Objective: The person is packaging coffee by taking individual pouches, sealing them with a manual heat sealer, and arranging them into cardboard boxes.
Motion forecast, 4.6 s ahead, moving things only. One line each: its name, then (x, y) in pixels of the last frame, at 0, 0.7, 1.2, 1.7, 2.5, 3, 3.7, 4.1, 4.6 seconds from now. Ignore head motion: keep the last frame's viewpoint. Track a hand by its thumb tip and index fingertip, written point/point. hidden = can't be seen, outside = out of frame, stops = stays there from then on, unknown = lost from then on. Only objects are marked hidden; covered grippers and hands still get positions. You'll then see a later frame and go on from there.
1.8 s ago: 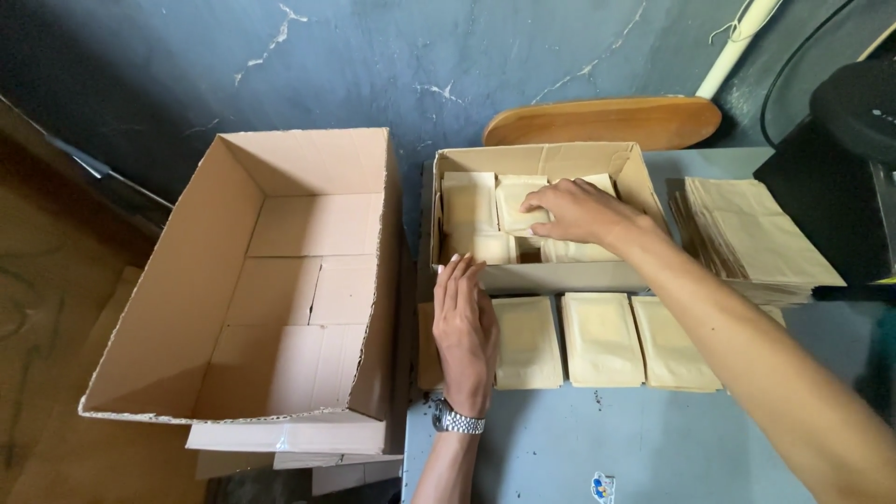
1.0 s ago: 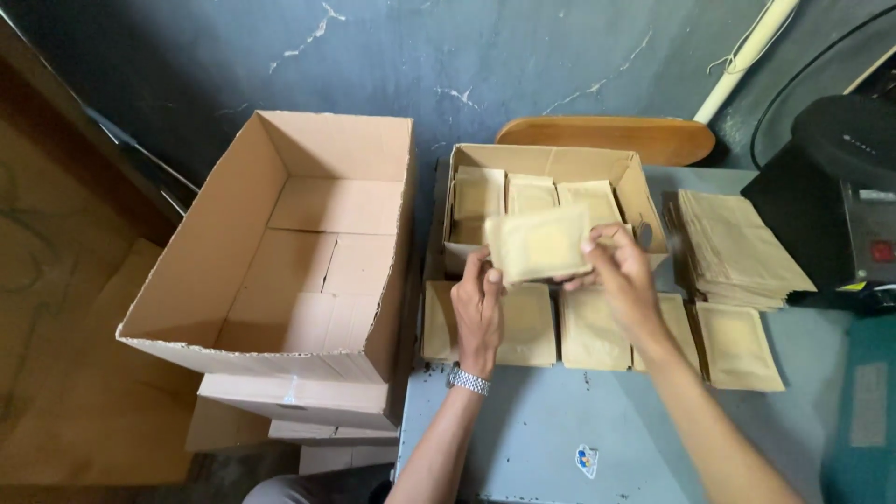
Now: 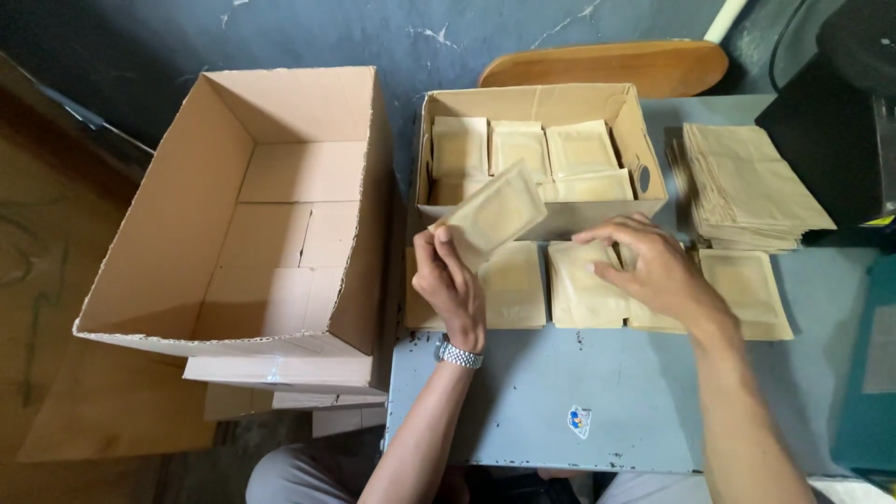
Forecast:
kraft paper coffee pouch: (493, 216) (494, 217) (497, 218) (532, 236) (580, 246) (536, 246) (551, 255) (546, 221) (561, 254)
left hand: (440, 232)/(453, 242) (434, 231)/(450, 244) (436, 232)/(452, 247) (475, 232)/(486, 246) (531, 243)/(533, 261) (476, 233)/(493, 255) (490, 238)/(496, 248) (565, 290)/(539, 217) (545, 244)/(542, 240)
right hand: (595, 267)/(582, 239) (586, 337)/(574, 267) (595, 339)/(572, 265) (584, 267)/(593, 214) (630, 221)/(610, 235) (567, 255)/(567, 269) (584, 249)/(586, 274) (594, 308)/(550, 239) (601, 230)/(595, 244)

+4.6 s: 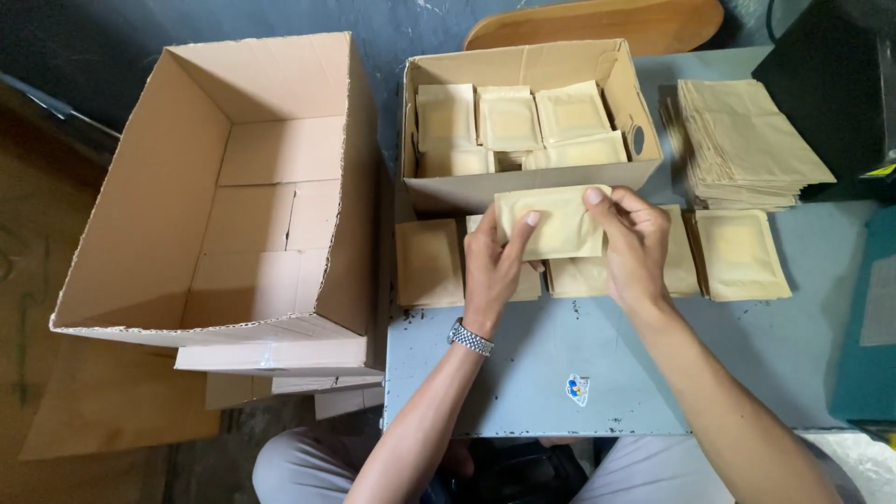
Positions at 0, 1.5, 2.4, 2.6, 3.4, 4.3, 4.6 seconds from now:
kraft paper coffee pouch: (552, 221) (517, 208) (541, 213) (533, 210) (528, 204) (740, 295) outside
left hand: (534, 211)/(531, 207) (500, 206)/(484, 208) (513, 212)/(505, 201) (504, 212)/(494, 198) (491, 218)/(487, 200) (686, 281)/(690, 295) (848, 313)/(843, 322)
right hand: (592, 195)/(587, 209) (563, 218)/(561, 227) (583, 199)/(584, 211) (572, 208)/(577, 218) (566, 232)/(576, 250) outside outside

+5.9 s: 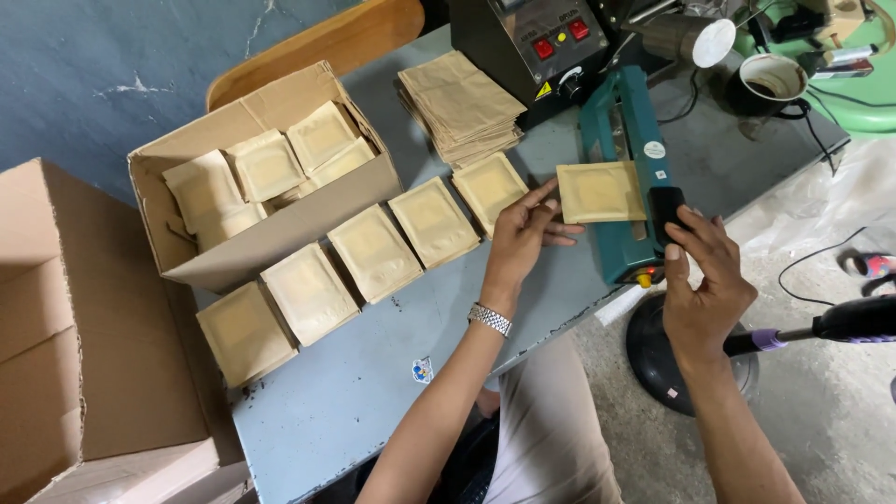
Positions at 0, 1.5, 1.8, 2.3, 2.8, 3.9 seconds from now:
left hand: (555, 201)/(558, 177) (544, 232)/(554, 183) (544, 233)/(555, 183) stops

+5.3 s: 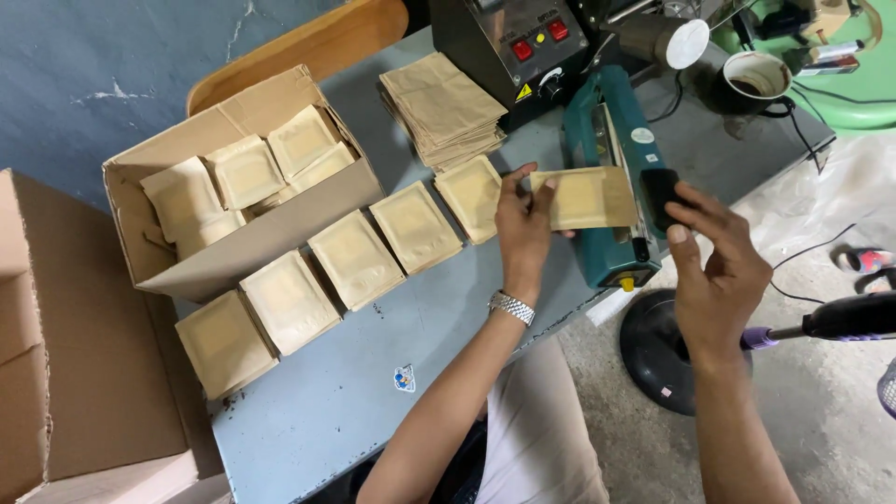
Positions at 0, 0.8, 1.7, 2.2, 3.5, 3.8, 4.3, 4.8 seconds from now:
kraft paper coffee pouch: (582, 197) (585, 189) (579, 191) (577, 185) (575, 187) (574, 186) (571, 188) (540, 200)
left hand: (551, 180)/(536, 165) (554, 174)/(541, 159) (520, 201)/(526, 166) (519, 202)/(529, 167) (529, 198)/(545, 186) (531, 202)/(548, 189) (542, 213)/(562, 195) (525, 218)/(530, 200)
right hand: (674, 224)/(673, 206) (657, 242)/(658, 230) (653, 243)/(652, 235) (658, 242)/(651, 234) (659, 249)/(654, 234) (657, 249)/(653, 235) (656, 251)/(652, 235) (660, 248)/(658, 230)

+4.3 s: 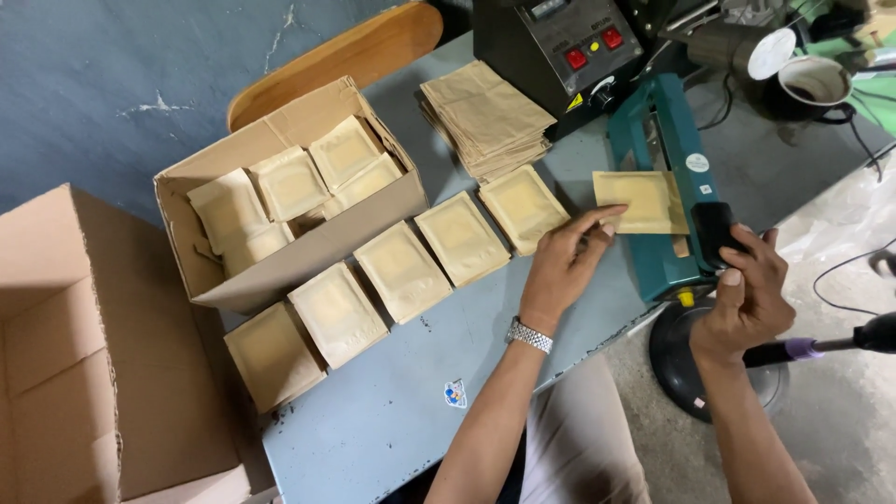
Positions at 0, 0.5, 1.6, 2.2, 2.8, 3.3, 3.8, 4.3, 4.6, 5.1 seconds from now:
kraft paper coffee pouch: (638, 203) (608, 216) (326, 298) (356, 298) (354, 307) (332, 315) (342, 294) (338, 332) (346, 340) (330, 311)
teal heat sealer with black-handled lever: (693, 175) (692, 173) (626, 213) stops
left hand: (607, 229)/(627, 210) (593, 235)/(595, 216) (295, 277)/(306, 293) (316, 283)/(325, 298) (314, 290)/(322, 296) (301, 293)/(306, 294) (285, 290)/(297, 298) (326, 299)/(329, 292) (321, 303)/(318, 305) (288, 296)/(297, 311)
right hand: (735, 269)/(725, 251) (747, 267)/(741, 248) (275, 290)/(298, 282) (328, 275)/(345, 277) (331, 282)/(344, 284) (333, 282)/(344, 281) (357, 236)/(355, 249) (338, 294)/(341, 289) (325, 308)/(335, 303) (334, 264)/(341, 262)

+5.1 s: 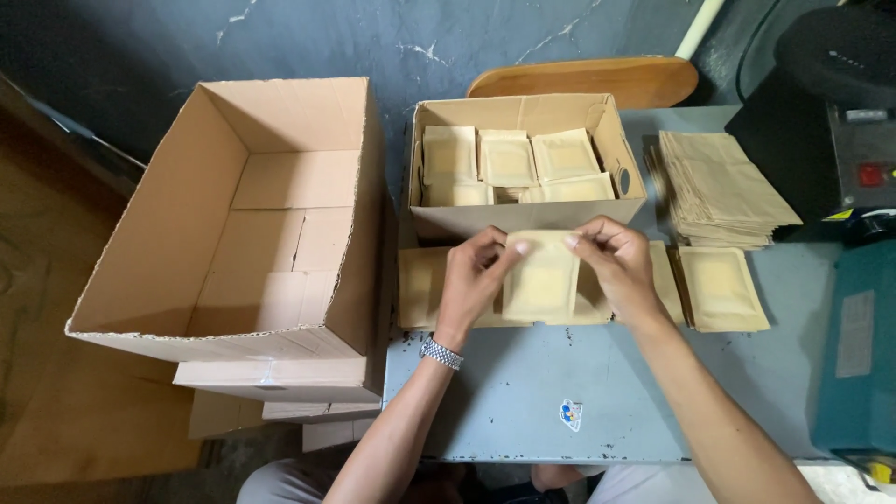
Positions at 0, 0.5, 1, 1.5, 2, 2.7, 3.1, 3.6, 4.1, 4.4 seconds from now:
kraft paper coffee pouch: (540, 276) (535, 244) (541, 227) (545, 222) (547, 221) (543, 231) (541, 234) (549, 251) (529, 237) (526, 231)
left hand: (525, 244)/(518, 260) (538, 251)/(523, 245) (537, 265)/(510, 247) (543, 266)/(509, 219) (544, 267)/(510, 211) (513, 240)/(515, 239) (506, 238)/(511, 247) (513, 240)/(511, 256) (489, 232)/(494, 248) (485, 230)/(491, 246)
right hand: (564, 239)/(567, 241) (541, 260)/(547, 259) (544, 249)/(551, 251) (544, 248)/(555, 253) (544, 244)/(554, 253) (572, 239)/(563, 267) (573, 236)/(565, 273) (584, 227)/(579, 247) (551, 253)/(556, 244) (569, 239)/(564, 215)

